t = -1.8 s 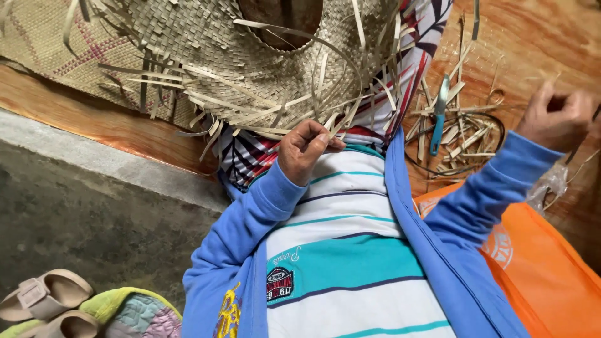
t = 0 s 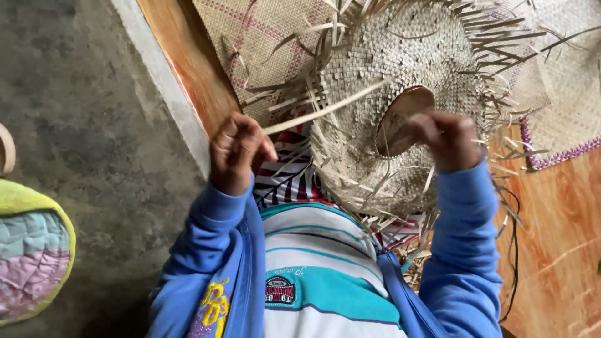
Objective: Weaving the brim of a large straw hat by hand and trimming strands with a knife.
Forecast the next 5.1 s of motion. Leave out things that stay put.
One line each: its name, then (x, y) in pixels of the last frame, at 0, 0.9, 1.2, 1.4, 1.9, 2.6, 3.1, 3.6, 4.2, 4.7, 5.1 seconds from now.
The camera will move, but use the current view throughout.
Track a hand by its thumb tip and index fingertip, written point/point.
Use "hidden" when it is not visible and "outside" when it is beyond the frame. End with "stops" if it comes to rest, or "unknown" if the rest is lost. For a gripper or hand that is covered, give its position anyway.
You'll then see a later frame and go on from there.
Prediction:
knife with teal handle: (468, 247) (468, 247) (468, 247) (468, 247) (468, 247) (407, 267) (507, 274) (482, 179) (342, 180) stops
loose straw strip: (319, 113) (309, 139) (332, 142) (329, 143) hidden hidden hidden hidden (320, 181) stops
left hand: (261, 133)/(262, 140) (301, 131)/(308, 110) (338, 134)/(337, 134) (335, 137)/(336, 135) (334, 148)/(335, 146) (384, 189)/(386, 186) (413, 271)/(426, 280) (294, 192)/(313, 180) (325, 178)/(322, 178) stops
right hand: (440, 120)/(428, 125) (319, 129)/(318, 131) (311, 139)/(314, 150) (308, 143)/(315, 155) (487, 224)/(484, 210) (383, 270)/(395, 282) (465, 275)/(477, 284) (423, 217)/(433, 207) (332, 191)/(333, 189) (334, 191)/(334, 192) (334, 191)/(334, 194)

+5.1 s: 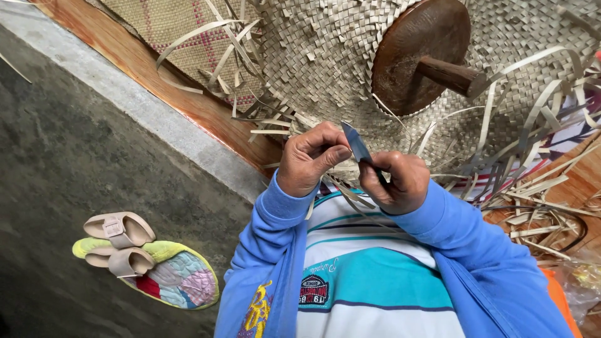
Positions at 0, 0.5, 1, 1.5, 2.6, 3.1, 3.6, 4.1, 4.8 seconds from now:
knife with teal handle: (362, 155) (361, 156) (360, 156) (358, 157) (360, 156) (359, 150) (356, 166) (400, 159) (383, 181)
loose straw strip: (349, 154) (349, 154) (350, 154) (349, 153) (352, 154) (353, 154) (364, 157) (362, 172) (343, 221)
left hand: (351, 151)/(350, 149) (351, 151)/(348, 151) (351, 151)/(346, 152) (348, 151)/(343, 152) (349, 157)/(348, 153) (346, 157)/(346, 151) (355, 167)/(355, 158) (356, 178)/(354, 165) (340, 229)/(338, 219)
right hand: (365, 162)/(366, 165) (365, 163)/(366, 165) (367, 164)/(367, 166) (365, 167)/(366, 169) (369, 165)/(366, 167) (368, 160)/(365, 164) (364, 164)/(370, 160) (374, 177)/(378, 179) (349, 223)/(352, 220)

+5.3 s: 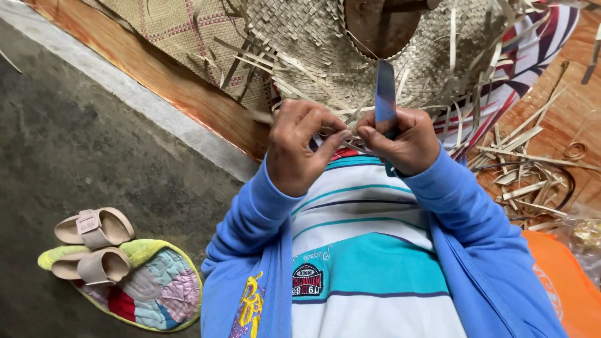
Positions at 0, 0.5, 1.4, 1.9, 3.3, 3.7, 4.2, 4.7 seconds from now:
knife with teal handle: (386, 115) (380, 112) (381, 110) (409, 108) (480, 109) (506, 125) (544, 133) hidden
loose straw strip: (353, 137) (349, 127) (341, 120) (298, 98) (448, 106) (445, 125) (356, 79) (356, 101)
left hand: (351, 133)/(344, 127) (352, 128)/(350, 124) (324, 115)/(327, 117) (207, 81)/(211, 85) (461, 116)/(477, 98) (427, 125)/(420, 122) (324, 99)/(323, 91) (334, 103)/(337, 94)
right hand: (358, 131)/(365, 136) (352, 124)/(352, 123) (356, 120)/(357, 121) (383, 113)/(387, 115) (445, 112)/(450, 112) (468, 130)/(474, 124) (534, 116)/(543, 120) (483, 114)/(491, 101)

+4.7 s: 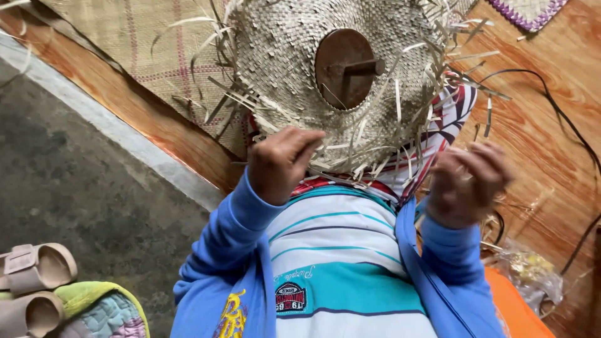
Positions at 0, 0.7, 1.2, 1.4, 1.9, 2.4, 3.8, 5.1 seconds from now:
loose straw strip: (338, 145) (280, 101) (283, 144) (290, 145) (301, 127) (302, 119) (297, 118) (328, 72)
large woven straw hat: (340, 70) (340, 70) (362, 68) (362, 70) (360, 70) (357, 69) (358, 60) (365, 61)
left hand: (319, 144)/(323, 137) (259, 118)/(261, 115) (263, 168)/(263, 163) (266, 147)/(266, 148) (297, 135)/(296, 133) (295, 136)/(293, 135) (299, 128)/(299, 124) (306, 128)/(306, 125)
right hand: (433, 164)/(437, 156) (294, 92)/(294, 88) (302, 117)/(302, 111) (303, 122)/(303, 119) (302, 120)/(301, 117) (303, 102)/(308, 97) (293, 111)/(299, 109) (317, 127)/(295, 122)

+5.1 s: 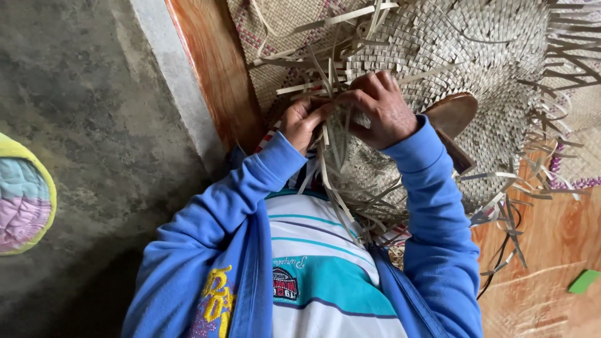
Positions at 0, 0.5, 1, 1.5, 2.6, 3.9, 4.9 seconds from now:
loose straw strip: (404, 80) (395, 77) (394, 81) (392, 84) (384, 88) (387, 86) (370, 80)
left hand: (334, 105)/(335, 100) (319, 114)/(323, 107) (326, 113)/(332, 100) (335, 116)/(330, 109) (303, 103)/(298, 106) (324, 109)/(334, 102) (330, 109)/(334, 99)
right hand: (348, 116)/(337, 98) (328, 106)/(334, 100) (338, 108)/(336, 109) (340, 109)/(342, 108) (333, 101)/(339, 102) stops

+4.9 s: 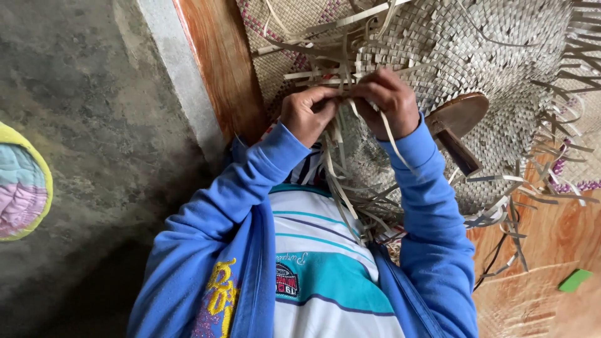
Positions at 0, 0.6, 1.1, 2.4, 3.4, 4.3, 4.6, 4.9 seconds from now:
left hand: (338, 102)/(342, 93) (343, 95)/(343, 102) (344, 100)/(343, 91) (349, 102)/(342, 98) (360, 100)/(342, 112) (349, 93)/(334, 104) (343, 97)/(338, 97) (340, 93)/(327, 111)
right hand: (346, 94)/(351, 93) (358, 106)/(351, 102) (357, 80)/(367, 77) (359, 60)/(370, 60) (336, 158)/(346, 164) (312, 149)/(309, 147) (342, 143)/(338, 138) (310, 137)/(308, 135)

